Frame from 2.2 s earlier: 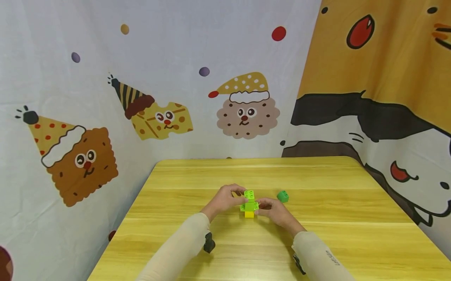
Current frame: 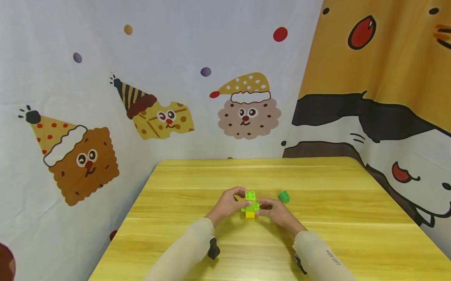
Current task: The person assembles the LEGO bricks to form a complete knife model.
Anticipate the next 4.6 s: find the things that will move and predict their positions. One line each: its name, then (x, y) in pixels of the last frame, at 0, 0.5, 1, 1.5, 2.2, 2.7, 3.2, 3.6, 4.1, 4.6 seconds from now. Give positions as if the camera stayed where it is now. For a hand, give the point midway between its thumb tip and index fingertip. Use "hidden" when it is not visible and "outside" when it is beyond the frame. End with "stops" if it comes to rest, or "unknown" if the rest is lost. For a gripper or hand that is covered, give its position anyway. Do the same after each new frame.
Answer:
right hand: (257, 208) (256, 208) (256, 209) (256, 209) (279, 192) (288, 195) (287, 197) (288, 196) (293, 195) (287, 195)

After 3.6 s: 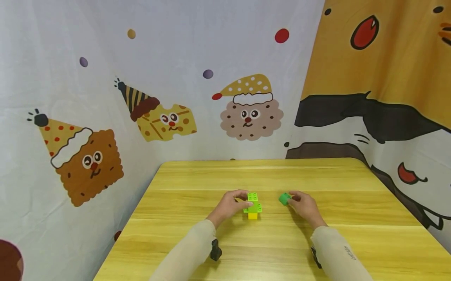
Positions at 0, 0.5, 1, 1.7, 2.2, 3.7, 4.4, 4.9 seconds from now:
dark green curved brick: (285, 199) (287, 197) (288, 196) (286, 198) (285, 197) (255, 190) (252, 192) (251, 192)
right hand: (291, 197) (296, 197) (290, 196) (288, 199) (287, 199) (256, 191) (252, 193) (252, 195)

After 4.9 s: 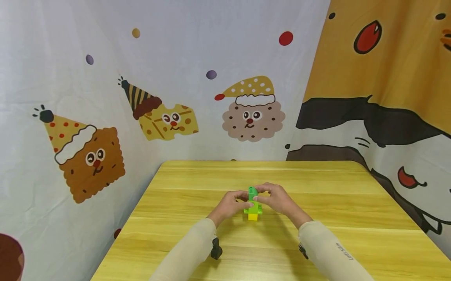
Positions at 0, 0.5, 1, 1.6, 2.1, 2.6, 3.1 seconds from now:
left hand: (255, 201) (255, 201) (255, 201) (249, 206) stops
right hand: (253, 196) (254, 196) (254, 197) (255, 196) (259, 201) (260, 212) (259, 209)

